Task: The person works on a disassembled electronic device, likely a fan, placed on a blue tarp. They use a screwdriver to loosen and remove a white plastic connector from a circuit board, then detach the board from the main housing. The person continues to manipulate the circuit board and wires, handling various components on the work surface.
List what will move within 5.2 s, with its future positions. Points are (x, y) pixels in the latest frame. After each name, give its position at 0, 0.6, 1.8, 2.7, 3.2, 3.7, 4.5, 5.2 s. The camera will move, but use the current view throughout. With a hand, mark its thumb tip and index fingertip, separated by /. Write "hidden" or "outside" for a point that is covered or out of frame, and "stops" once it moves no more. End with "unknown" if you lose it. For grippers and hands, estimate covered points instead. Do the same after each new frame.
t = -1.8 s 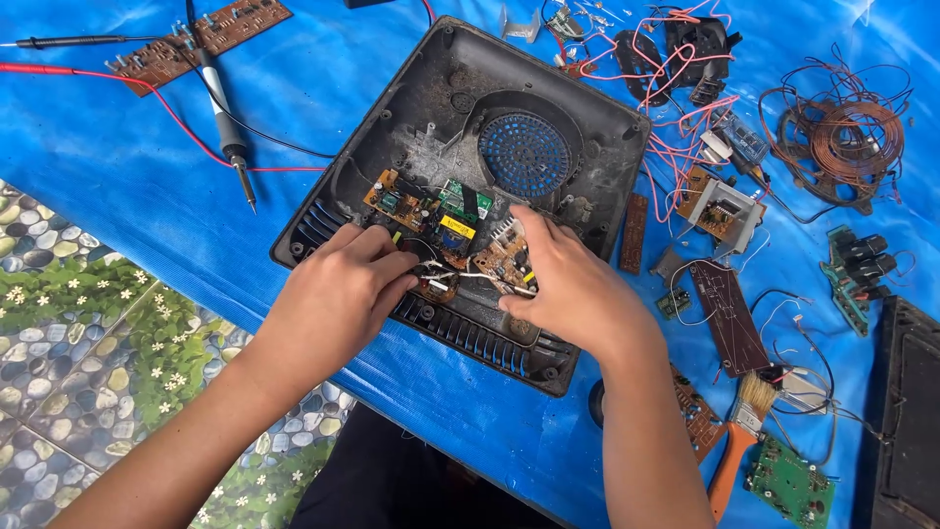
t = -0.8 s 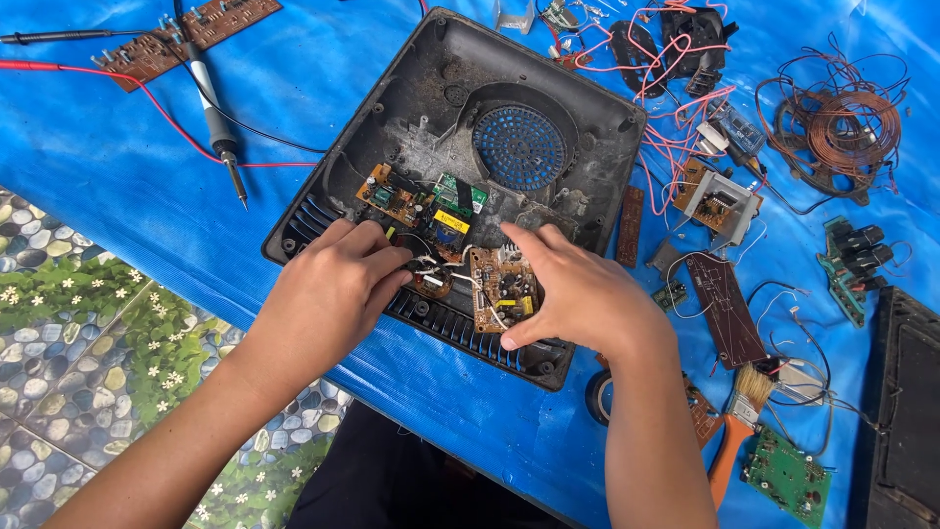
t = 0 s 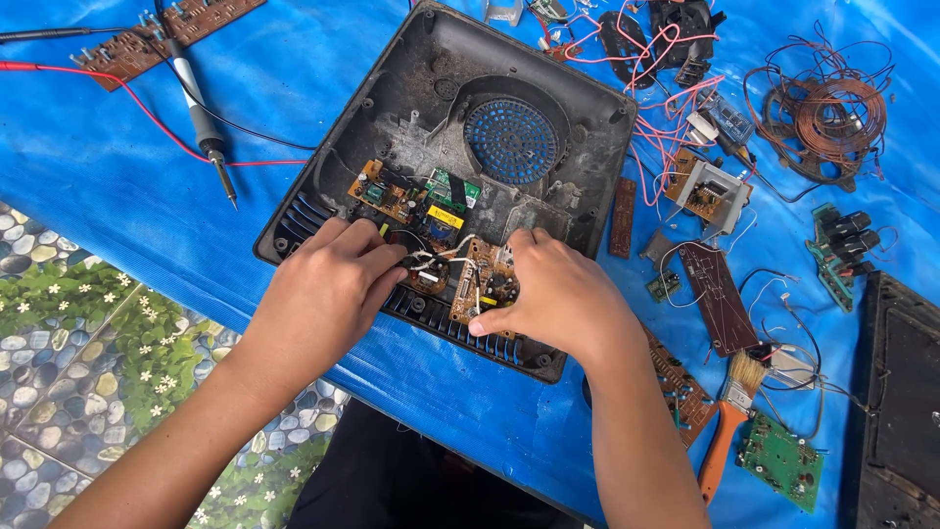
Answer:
teal screwdriver: hidden hidden hidden hidden hidden (701, 471) (852, 372) (597, 270)
left hand: (392, 270)/(396, 262) (388, 270)/(391, 261) (388, 269)/(394, 260) (391, 267)/(395, 260) (393, 267)/(392, 262) (370, 256)/(380, 246) (484, 347)/(470, 288) (472, 338)/(487, 316)
right hand: (477, 331)/(519, 247) (475, 339)/(516, 250) (508, 271)/(500, 253) (505, 262)/(503, 246) (535, 260)/(528, 230) (789, 470)/(786, 463) outside/(936, 370) (652, 257)/(610, 258)

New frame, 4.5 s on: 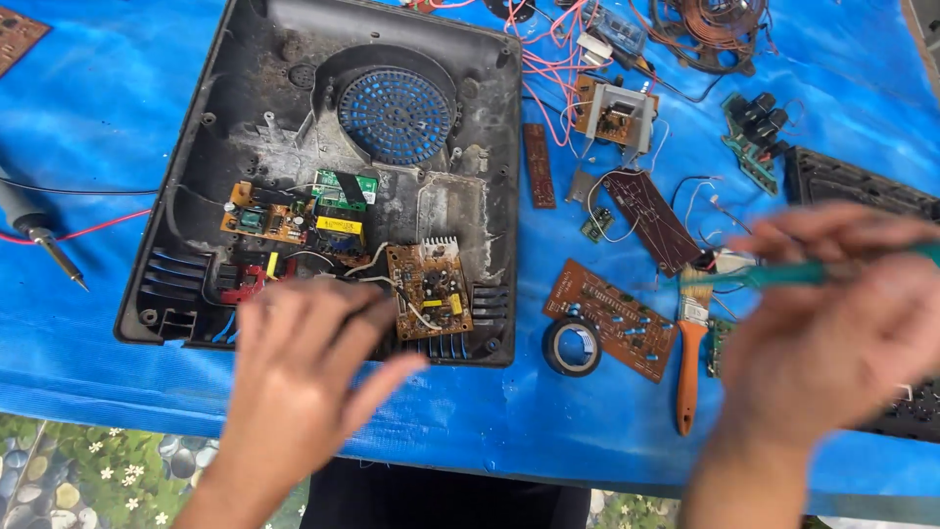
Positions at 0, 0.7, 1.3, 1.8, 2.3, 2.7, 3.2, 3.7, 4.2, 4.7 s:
teal screwdriver: (793, 275) (517, 244) (502, 258) (504, 255) (513, 266) (487, 261) (490, 244) (504, 269) (496, 265) (527, 214)
left hand: (426, 361)/(391, 301) (414, 349)/(422, 322) (417, 346)/(423, 319) (418, 344)/(424, 320) (419, 343)/(426, 316) (419, 344)/(424, 322) (420, 344)/(425, 322) (418, 348)/(421, 323) stops
right hand: (901, 261)/(865, 247) (569, 214)/(528, 227) (525, 233)/(505, 240) (546, 234)/(506, 258) (542, 246)/(511, 261) (536, 232)/(496, 279) (525, 208)/(487, 248) (536, 245)/(498, 261) (493, 238)/(477, 249) (629, 198)/(531, 228)

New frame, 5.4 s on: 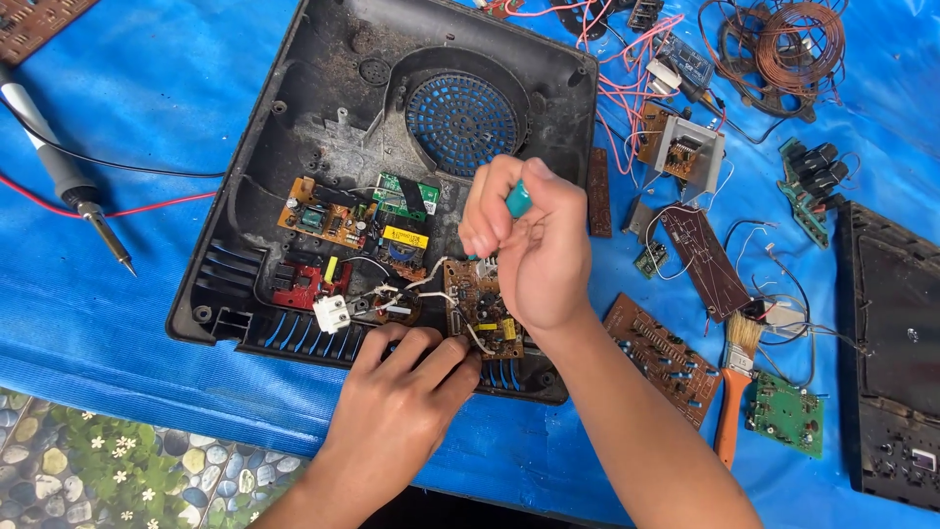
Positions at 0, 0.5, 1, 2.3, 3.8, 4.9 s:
teal screwdriver: (499, 223) (525, 219) (506, 221) (492, 213) (466, 215) (723, 346)
left hand: (464, 388)/(470, 365) (463, 385)/(470, 362) (462, 389)/(468, 366) (456, 386)/(458, 376) (456, 398)/(456, 389) (523, 463)/(472, 414)
right hand: (534, 170)/(507, 229) (583, 164)/(538, 222) (558, 171)/(504, 210) (533, 151)/(508, 216) (491, 141)/(471, 209) outside/(831, 337)

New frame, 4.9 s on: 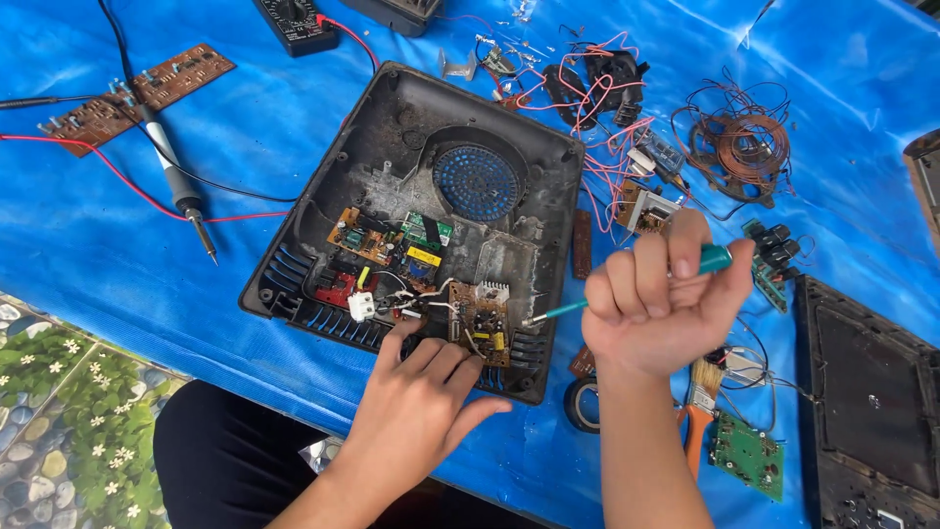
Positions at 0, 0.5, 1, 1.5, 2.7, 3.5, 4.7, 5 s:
teal screwdriver: (632, 288) (726, 380) (553, 345) (543, 343) (527, 299) (403, 286) (455, 290) (547, 292)
left hand: (508, 403)/(473, 369) (517, 444)/(506, 476) (358, 341)/(358, 314) (380, 324)/(379, 296) (371, 326)/(359, 299) (373, 327)/(364, 314) (377, 339)/(363, 317) (374, 333)/(366, 309)
right hand: (749, 247)/(688, 277) (872, 357)/(797, 381) (518, 337)/(529, 327) (509, 335)/(517, 327) (625, 246)/(559, 305) (424, 219)/(415, 297) (510, 211)/(471, 285) (521, 254)/(523, 309)

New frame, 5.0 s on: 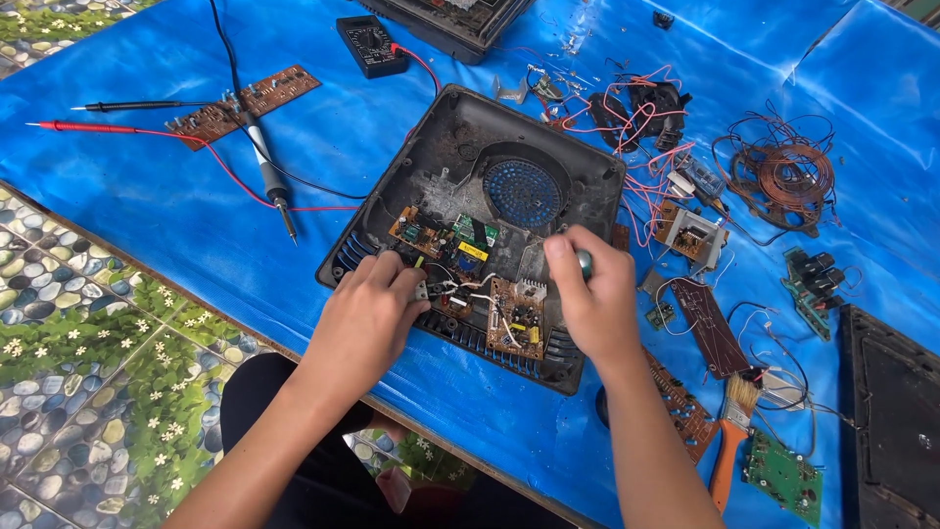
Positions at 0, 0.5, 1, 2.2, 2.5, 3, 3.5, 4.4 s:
teal screwdriver: (579, 266) (649, 337) (631, 348) (645, 369) (642, 365) (642, 357) (619, 357) (642, 354)
white plastic connector: (419, 291) (425, 287) (434, 284) hidden hidden hidden hidden (515, 250)
left hand: (422, 301)/(418, 280) (429, 299)/(429, 280) (440, 295)/(447, 273) (439, 301)/(447, 288) (440, 294)/(444, 284) (436, 300)/(443, 287) (431, 297)/(438, 287) (491, 233)/(516, 231)
right hand: (557, 229)/(556, 282) (631, 292)/(625, 342) (611, 303)/(607, 347) (616, 319)/(616, 352) (616, 318)/(618, 354) (620, 313)/(622, 353) (597, 319)/(600, 355) (624, 310)/(618, 350)

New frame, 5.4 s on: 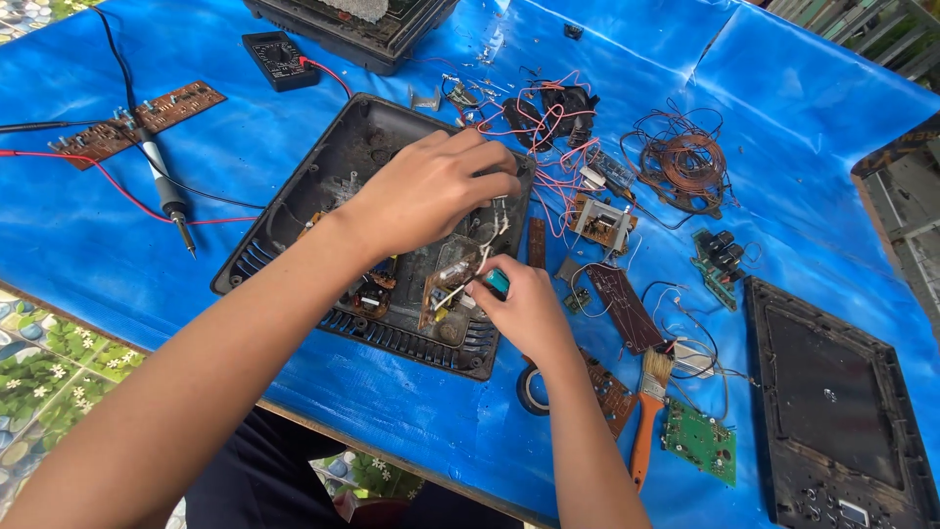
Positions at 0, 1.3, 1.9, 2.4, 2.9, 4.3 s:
teal screwdriver: (496, 281) (530, 204) (525, 195) (519, 192) (515, 200) (516, 211)
white plastic connector: (499, 195) (493, 192) (484, 195) (487, 203) (486, 206) (491, 215)
left hand: (487, 195)/(504, 191) (493, 193)/(502, 177) (494, 214)/(490, 192) (483, 209)/(479, 201) (478, 205)/(480, 200) (475, 226)/(472, 227)
right hand: (477, 289)/(479, 275) (502, 199)/(502, 195) (495, 186)/(493, 205) (500, 196)/(495, 210) (495, 201)/(490, 212) (503, 211)/(496, 219)

